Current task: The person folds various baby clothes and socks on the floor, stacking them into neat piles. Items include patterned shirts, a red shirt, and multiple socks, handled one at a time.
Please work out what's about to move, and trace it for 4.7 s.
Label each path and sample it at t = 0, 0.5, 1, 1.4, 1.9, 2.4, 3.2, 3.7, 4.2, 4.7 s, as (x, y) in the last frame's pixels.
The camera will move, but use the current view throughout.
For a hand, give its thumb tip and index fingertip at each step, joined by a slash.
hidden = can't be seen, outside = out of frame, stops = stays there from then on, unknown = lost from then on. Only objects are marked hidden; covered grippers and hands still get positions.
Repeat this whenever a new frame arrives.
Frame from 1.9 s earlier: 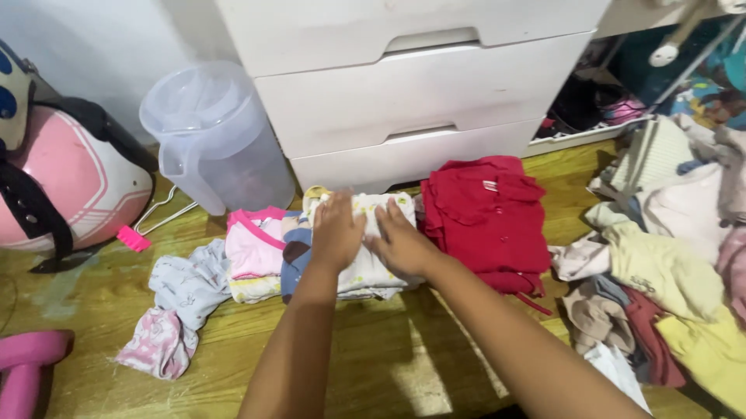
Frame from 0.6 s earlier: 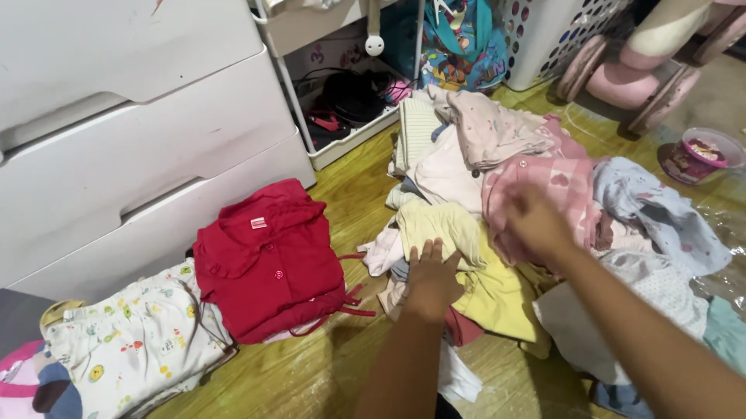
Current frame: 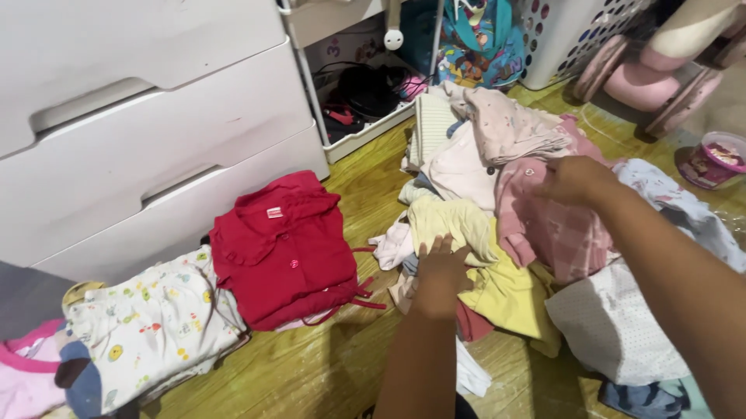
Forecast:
pink checkered knit garment: (550, 219) (429, 113) (344, 191) (373, 215) (406, 226) (390, 230) (383, 247) stops
pink checkered cardigan: (580, 142) (580, 142) (580, 142) (580, 142) (580, 142) (580, 142) (611, 187) (599, 207) (638, 213) (514, 235)
pale yellow garment with lettering: (452, 226) (452, 226) (452, 226) (551, 237) (548, 244) stops
left hand: (472, 287)/(467, 247) (386, 214)/(405, 207) (340, 205)/(324, 186) (366, 226)/(357, 208) (384, 235)/(390, 229) (379, 255)/(357, 233) (443, 220)/(436, 216) (498, 208)/(483, 199) (513, 206)/(507, 207) (473, 199)/(470, 189)
right hand: (531, 192)/(547, 178) (477, 91)/(469, 88) (396, 241)/(400, 233) (480, 261)/(471, 234) (451, 222)/(446, 219) (418, 234)/(425, 218) (577, 210)/(595, 202) (557, 232)/(570, 228) (645, 185)/(637, 194) (570, 213)/(540, 195)

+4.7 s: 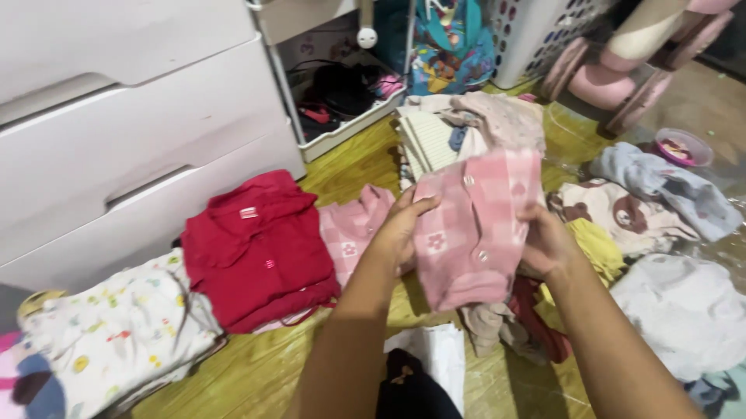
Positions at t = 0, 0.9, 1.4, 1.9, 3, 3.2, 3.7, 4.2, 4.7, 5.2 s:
pink checkered cardigan: (476, 227) (315, 319) (298, 159) (184, 279) (191, 270) (189, 269) (115, 292) (91, 317) (162, 297) (155, 290)
left hand: (436, 194)/(435, 185) (346, 252)/(360, 242) (342, 104)/(353, 99) (117, 271)/(131, 267) (174, 303)/(157, 274) (174, 303)/(157, 273) (177, 303)/(159, 274) (310, 257)/(304, 208) (354, 248)/(349, 217) (191, 240)/(170, 233)
right hand: (527, 204)/(500, 188) (405, 222)/(392, 213) (388, 115)/(389, 79) (167, 352)/(154, 304) (345, 184)/(347, 191) (334, 181)/(340, 186) (309, 176)/(326, 148) (342, 230)/(338, 214) (352, 240)/(332, 200) (314, 206)/(309, 204)

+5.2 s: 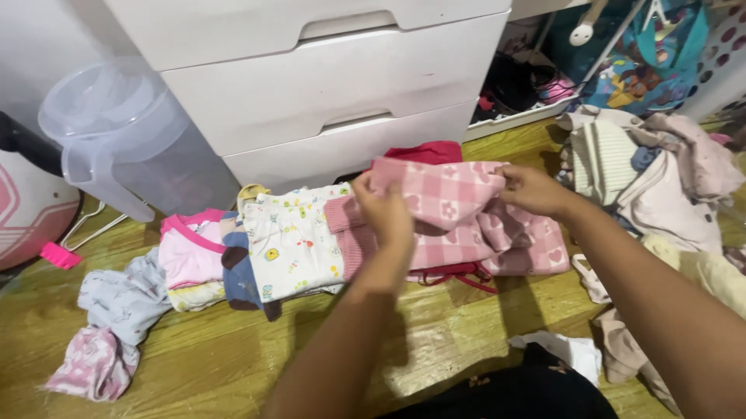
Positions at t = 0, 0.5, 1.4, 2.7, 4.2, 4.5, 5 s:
pink checkered cardigan: (429, 215) (427, 223) (440, 219) (441, 218) (518, 222) (593, 195) (544, 218)
left hand: (402, 185)/(387, 172) (371, 216)/(367, 201) (499, 226)/(485, 217) (376, 224)/(340, 207) (516, 209)/(483, 191) (596, 239)/(616, 193) (538, 271)/(543, 239)
right hand: (497, 192)/(490, 188) (495, 169)/(494, 158) (555, 169)/(566, 169) (425, 231)/(432, 210) (536, 227)/(570, 234) (672, 171)/(595, 179) (558, 235)/(561, 221)

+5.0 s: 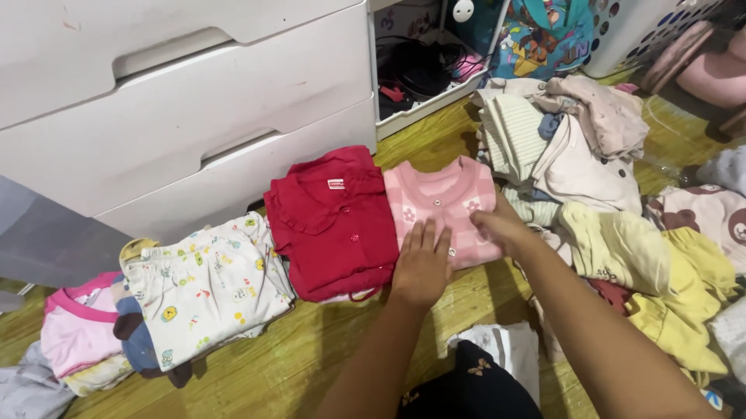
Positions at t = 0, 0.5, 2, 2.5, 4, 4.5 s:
white top with dark buttons: (585, 171) (585, 171) (585, 171) (585, 171) (526, 174) (550, 224)
blue ruffled top: (548, 126) (548, 126) (548, 126) (548, 126) (553, 208) (584, 186)
left hand: (451, 263)/(450, 229) (452, 255)/(429, 216) (467, 246)/(430, 213) (483, 251)/(467, 207) (496, 171)/(501, 166) (533, 235)/(499, 208)
right hand: (470, 218)/(473, 202) (450, 227)/(450, 201) (527, 233)/(518, 227) (630, 200)/(624, 202) (638, 197)/(581, 208) (589, 225)/(598, 214)

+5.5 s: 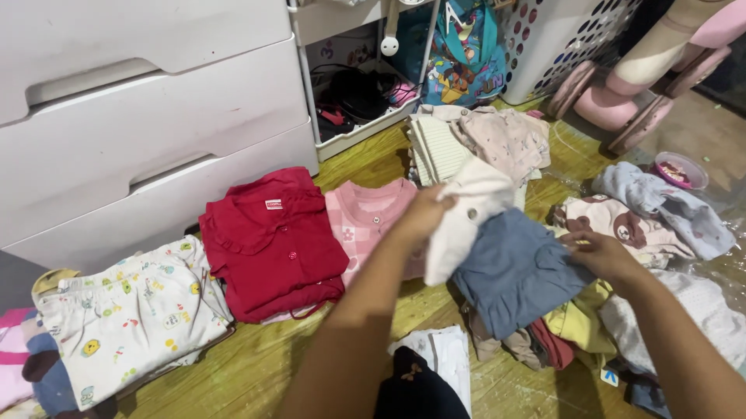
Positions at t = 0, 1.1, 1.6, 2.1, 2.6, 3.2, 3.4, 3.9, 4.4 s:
white top with dark buttons: (469, 215) (391, 223) (393, 200) (246, 219) (289, 225) (271, 226) (275, 236) (286, 237) (283, 238)
blue ruffled top: (519, 270) (515, 249) stops
left hand: (458, 200)/(465, 194) (360, 241)/(351, 201) (369, 197)/(366, 184) (208, 237)/(207, 207) (259, 240)/(245, 213) (282, 235)/(271, 208) (285, 243)/(260, 222) (268, 240)/(246, 224) (274, 200)/(244, 193)
right hand: (560, 258)/(554, 243) (409, 219)/(412, 191) (404, 194)/(401, 171) (262, 216)/(261, 177) (307, 218)/(308, 189) (286, 234)/(278, 204) (289, 242)/(289, 211) (304, 230)/(305, 207) (385, 200)/(377, 190)

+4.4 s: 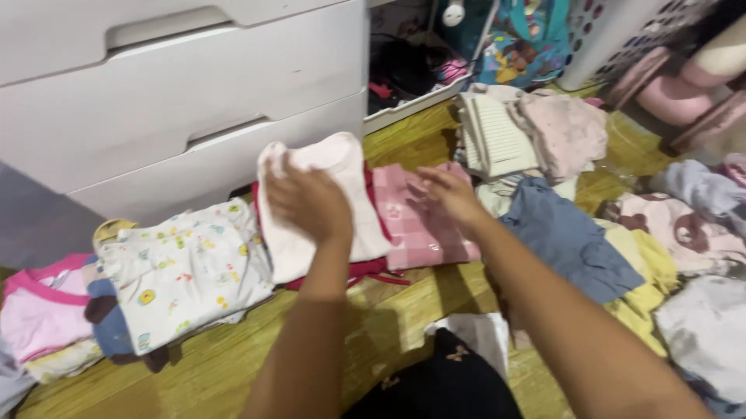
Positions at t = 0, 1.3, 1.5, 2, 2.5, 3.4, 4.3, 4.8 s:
blue ruffled top: (565, 239) (560, 232) (540, 213) (446, 193) (425, 217) (415, 219) (404, 228) (404, 228)
pale yellow garment with lettering: (624, 250) (624, 250) (624, 250) (624, 250) (624, 250) (624, 250) (624, 250) (583, 259)
left hand: (315, 171)/(287, 162) (543, 211)/(525, 207) (514, 201)/(480, 211) (410, 194)/(416, 149) (393, 227)/(390, 186) (442, 224)/(422, 195) (426, 221)/(412, 199) (438, 226)/(435, 199)
right hand: (425, 182)/(416, 172) (586, 216)/(579, 189) (564, 198)/(557, 172) (466, 193)/(473, 161) (445, 209)/(467, 176) (444, 228)/(442, 206) (562, 226)/(561, 208) (571, 244)/(571, 224)

